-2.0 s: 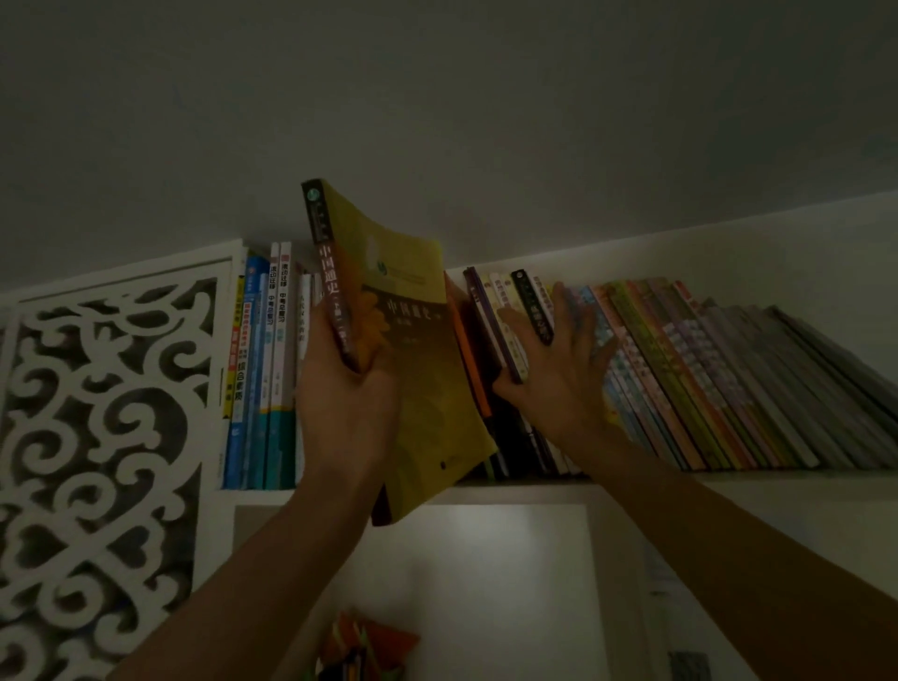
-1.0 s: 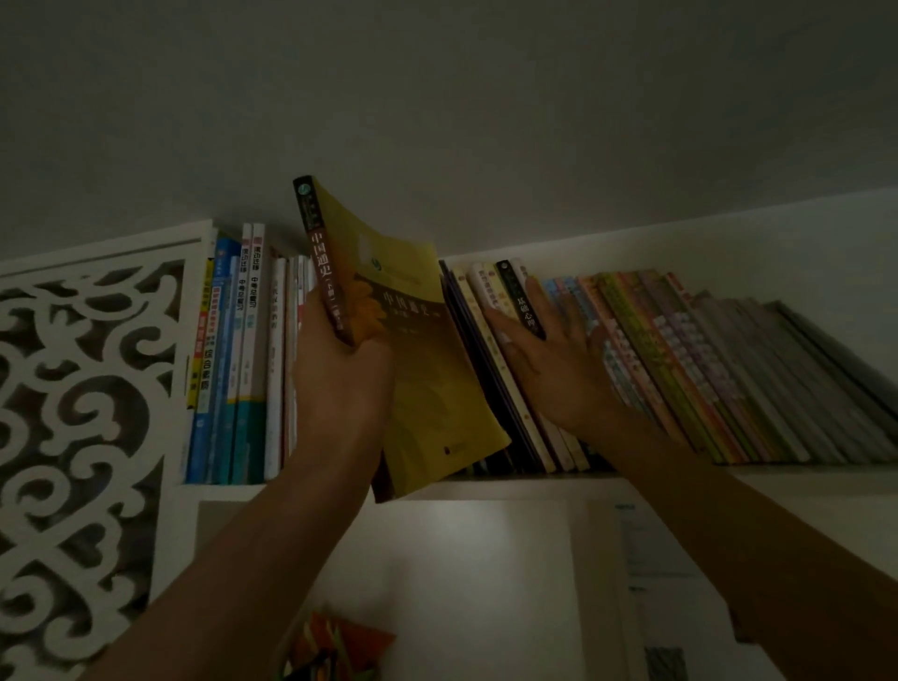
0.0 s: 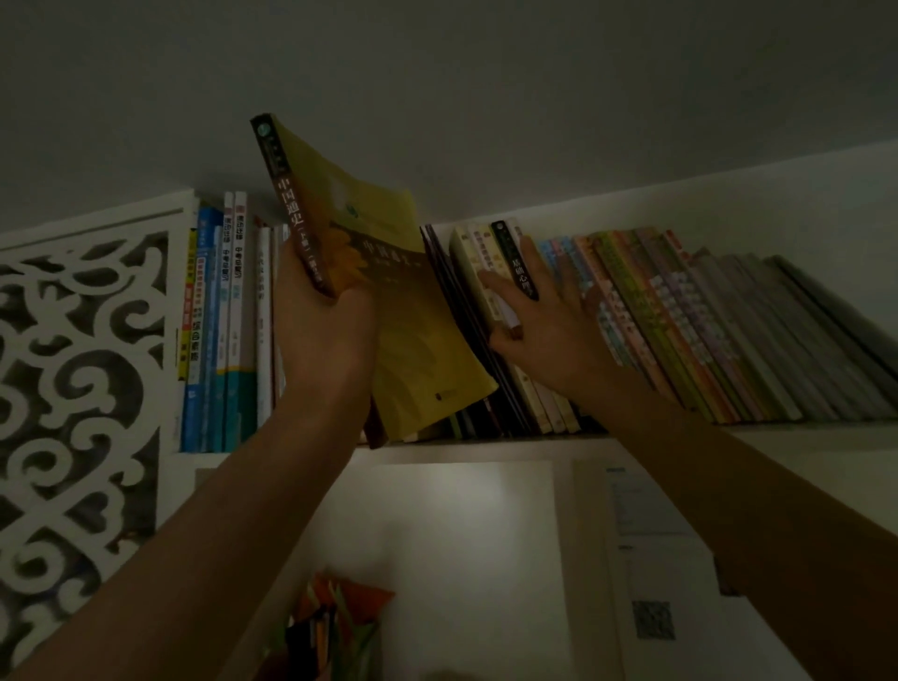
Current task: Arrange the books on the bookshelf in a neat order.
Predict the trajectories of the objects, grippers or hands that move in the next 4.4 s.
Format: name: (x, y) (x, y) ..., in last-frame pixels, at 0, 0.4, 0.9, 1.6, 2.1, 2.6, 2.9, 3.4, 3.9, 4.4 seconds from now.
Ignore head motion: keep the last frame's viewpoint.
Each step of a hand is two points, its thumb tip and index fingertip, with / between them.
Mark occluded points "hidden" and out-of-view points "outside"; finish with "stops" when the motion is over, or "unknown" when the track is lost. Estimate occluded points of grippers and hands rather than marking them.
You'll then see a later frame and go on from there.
yellow paperback with orange flower: (382, 288) (414, 256) (452, 319) (472, 317) (497, 320) (479, 317) (479, 319) (438, 314) (418, 336) (418, 347)
bunch of thin dark purple booklets: (470, 330) (470, 330) hidden hidden hidden hidden hidden hidden hidden (452, 293)
left hand: (353, 252)/(328, 213) (395, 234)/(375, 192) (459, 298)/(384, 260) (524, 308)/(436, 235) (572, 349)/(487, 242) (521, 335)/(466, 250) (508, 330)/(454, 255) (433, 277)/(417, 247) (410, 313)/(372, 281) (390, 320)/(358, 275)
right hand: (492, 324)/(484, 264) (502, 320)/(492, 264) (504, 324)/(493, 269) (501, 324)/(492, 270) (507, 326)/(508, 265) (499, 338)/(493, 273) (501, 339)/(500, 267) (498, 334)/(485, 274) (471, 470)/(484, 357) (421, 247)/(410, 222)

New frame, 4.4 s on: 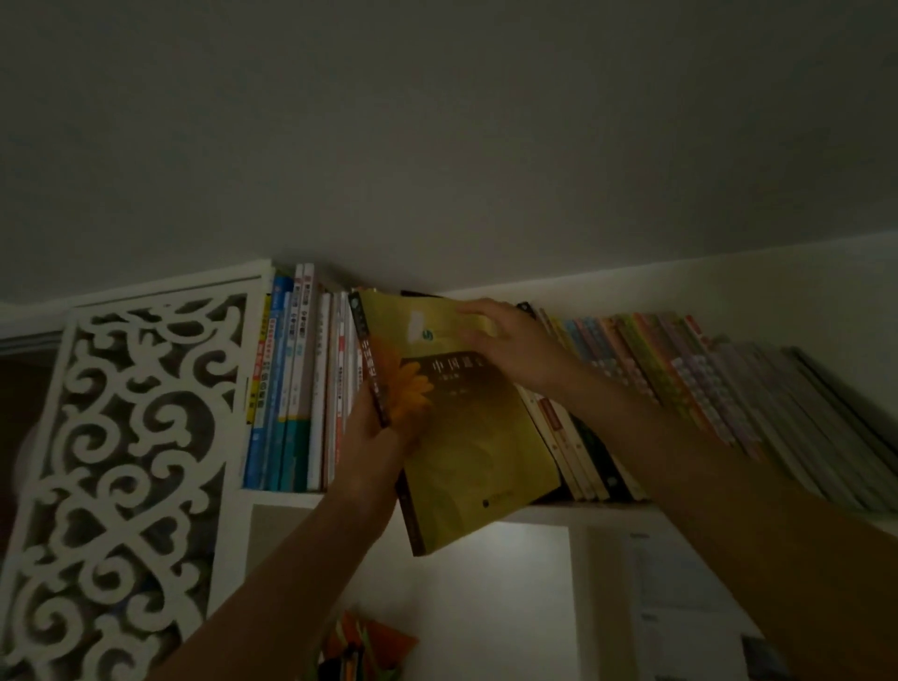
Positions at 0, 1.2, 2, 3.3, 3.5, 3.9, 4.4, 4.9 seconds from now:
yellow paperback with orange flower: (452, 414) (312, 385) (382, 394) (494, 395) (488, 403) (501, 394) (501, 403) (501, 403)
bunch of thin dark purple booklets: (484, 365) (475, 389) (488, 406) stops
left hand: (430, 393)/(406, 351) (266, 365)/(255, 326) (346, 370)/(330, 323) (505, 359)/(452, 324) (530, 386)/(455, 334) (537, 389)/(489, 328) (547, 431)/(490, 345) (512, 431)/(482, 373)
right hand: (459, 327)/(450, 303) (453, 368)/(461, 318) (515, 422)/(538, 370) (547, 407)/(550, 343) (549, 408)/(551, 342) (546, 409)/(548, 344) (555, 439)/(555, 358) (520, 431)/(526, 364)

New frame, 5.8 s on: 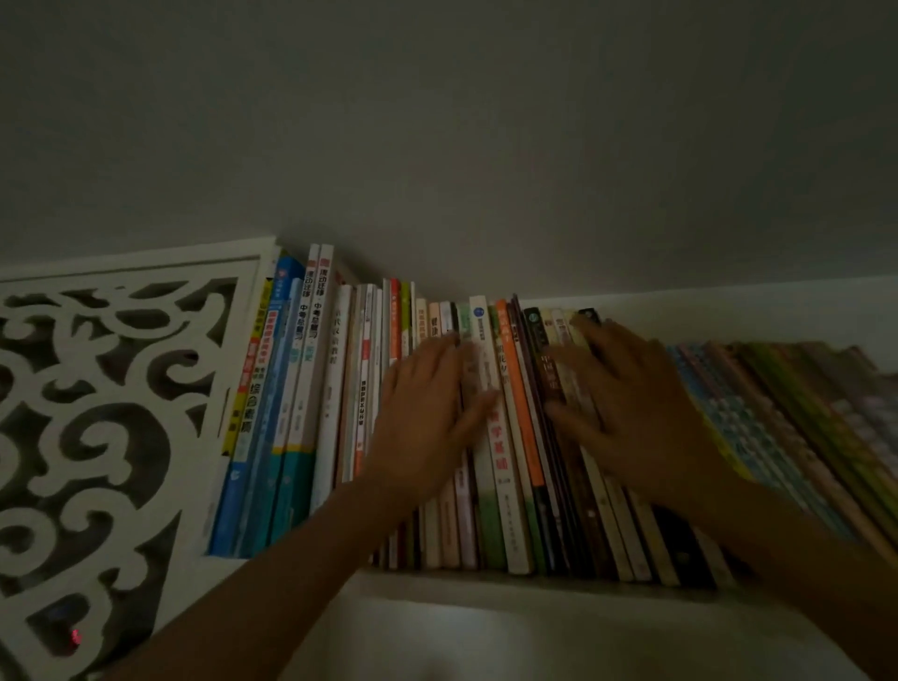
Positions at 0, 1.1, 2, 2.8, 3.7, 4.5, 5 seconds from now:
orange and black paperback: (528, 428) (528, 428) (531, 431) (534, 394) (487, 400) (427, 420) (475, 405)
left hand: (501, 384)/(478, 330) (516, 365)/(482, 283) (507, 379)/(477, 299) (555, 359)/(529, 349) (490, 389)/(482, 312) (423, 411)/(404, 341) (469, 395)/(459, 333)
right hand: (541, 394)/(541, 332) (514, 345)/(503, 293) (500, 320)/(492, 304) (555, 275)/(507, 249) (532, 406)/(578, 340) (524, 411)/(555, 340) (554, 412)/(554, 357)

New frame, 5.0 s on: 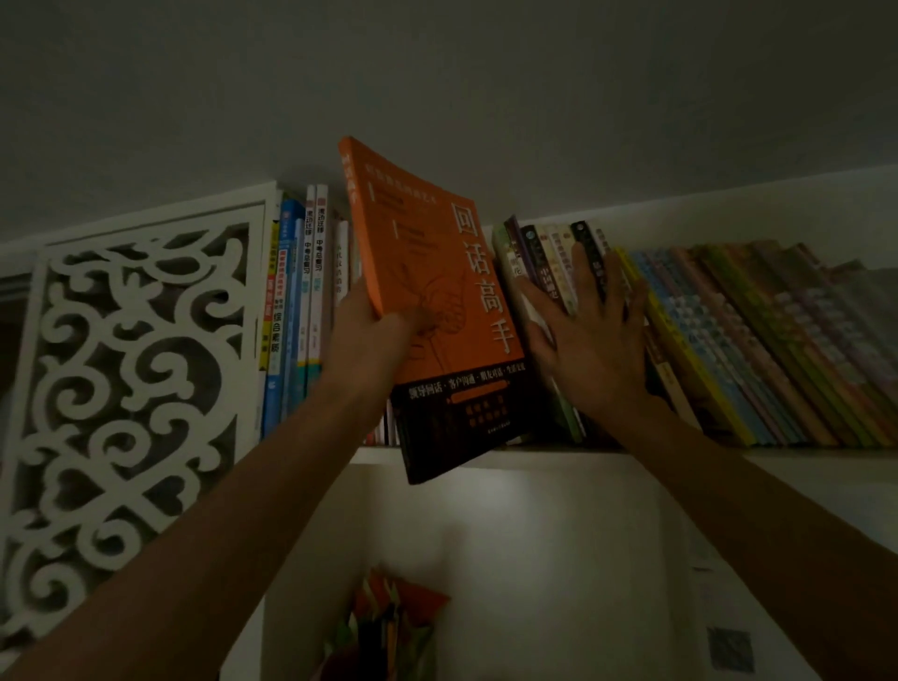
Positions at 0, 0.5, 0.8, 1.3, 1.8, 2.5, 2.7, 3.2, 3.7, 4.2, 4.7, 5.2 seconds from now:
orange and black paperback: (438, 312) (499, 309) (502, 314) (498, 330) (497, 330) (499, 340) stops
left hand: (438, 306)/(425, 255) (524, 302)/(464, 267) (511, 292)/(480, 248) (496, 294)/(482, 249) (474, 236)/(475, 223) (491, 239)/(488, 212) (494, 294)/(479, 242) (453, 299)/(439, 265) (393, 310)/(377, 255) (397, 311)/(380, 256) (400, 318)/(377, 259) (339, 300)/(345, 288)
right hand: (526, 321)/(527, 273) (527, 316)/(535, 266) (524, 315)/(528, 277) (536, 322)/(544, 270) (547, 308)/(548, 277) (550, 313)/(551, 276) (526, 320)/(534, 269) (513, 286)/(521, 255) (438, 256)/(452, 225) (416, 245)/(400, 195) (388, 210)/(389, 194) (388, 221)/(387, 215)

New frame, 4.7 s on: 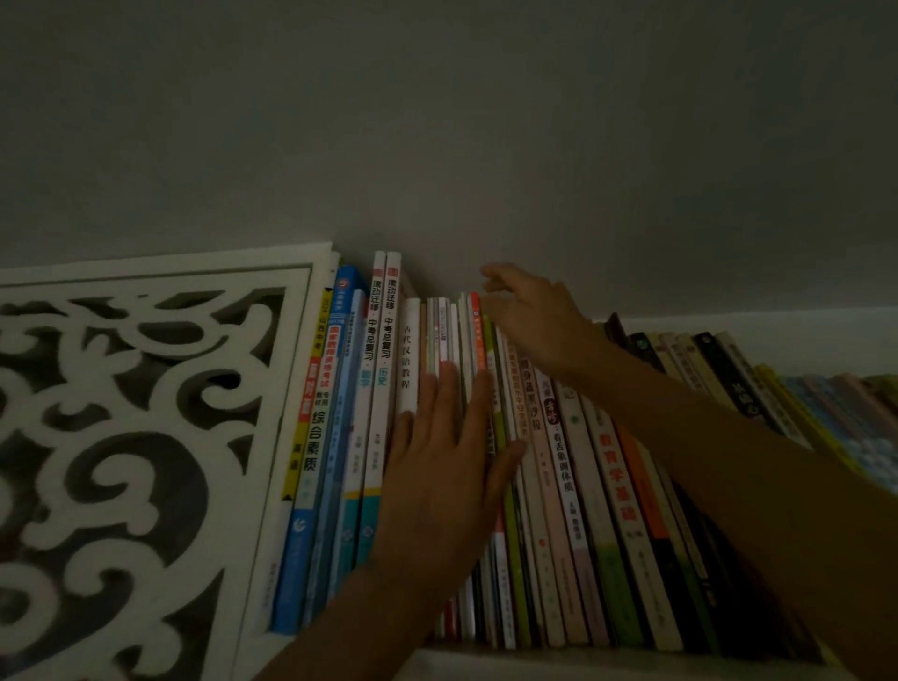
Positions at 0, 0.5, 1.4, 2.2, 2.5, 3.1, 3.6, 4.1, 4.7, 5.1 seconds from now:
thin dark insect picture book: hidden (477, 459) (477, 459) (469, 446) (425, 435) (415, 468) (565, 440) (581, 444) (583, 457) (569, 478)
left hand: (524, 436)/(482, 350) (419, 401)/(415, 382) (453, 340)/(465, 279) (481, 377)/(460, 375) (407, 303)/(409, 322) (399, 387)/(404, 357) (530, 355)/(540, 321) (553, 355)/(564, 320) (576, 391)/(572, 357) (551, 411)/(535, 356)
right hand: (482, 290)/(475, 272) (475, 303)/(470, 295) (480, 299)/(461, 297) (482, 301)/(465, 288) (468, 325)/(461, 294) (562, 410)/(593, 365) (575, 428)/(663, 347) (588, 439)/(599, 360) (598, 435)/(612, 363) (602, 438)/(612, 366)

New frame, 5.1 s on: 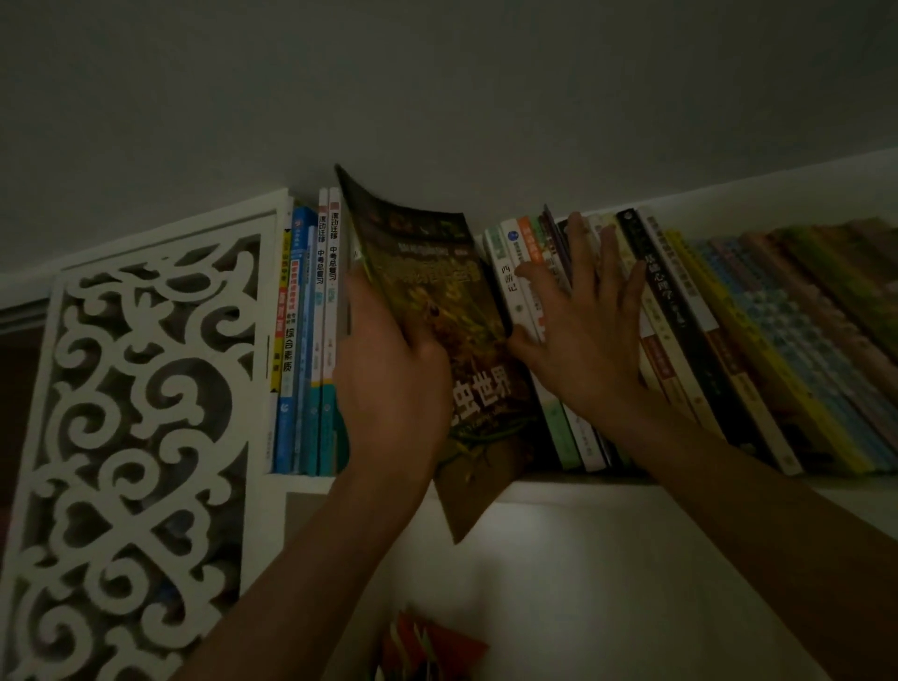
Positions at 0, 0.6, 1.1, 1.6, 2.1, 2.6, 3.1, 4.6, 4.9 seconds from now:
thin dark insect picture book: (449, 354) (491, 341) (498, 349) stops
bunch of thin blue and white books: (306, 347) (306, 347) (306, 347) (306, 347) (306, 347) (306, 347) (325, 355) (257, 341) (265, 339)
pair of tall white and teal books: (327, 330) (327, 330) (327, 330) (327, 330) (327, 330) (355, 338) (357, 341) (317, 336) (317, 336)
left hand: (407, 302)/(396, 262) (498, 302)/(453, 257) (515, 359)/(475, 269) (465, 347)/(445, 288) (289, 328)/(274, 298) (309, 324)/(278, 269) (328, 247)/(331, 216) (283, 289)/(267, 280) (292, 341)/(266, 322)
right hand: (514, 326)/(522, 262) (505, 322)/(522, 266) (528, 340)/(529, 278) (483, 325)/(483, 293) (330, 251)/(343, 224) (327, 243)/(340, 181) (335, 242)/(345, 177) (301, 340)/(341, 281) (291, 376)/(325, 301)

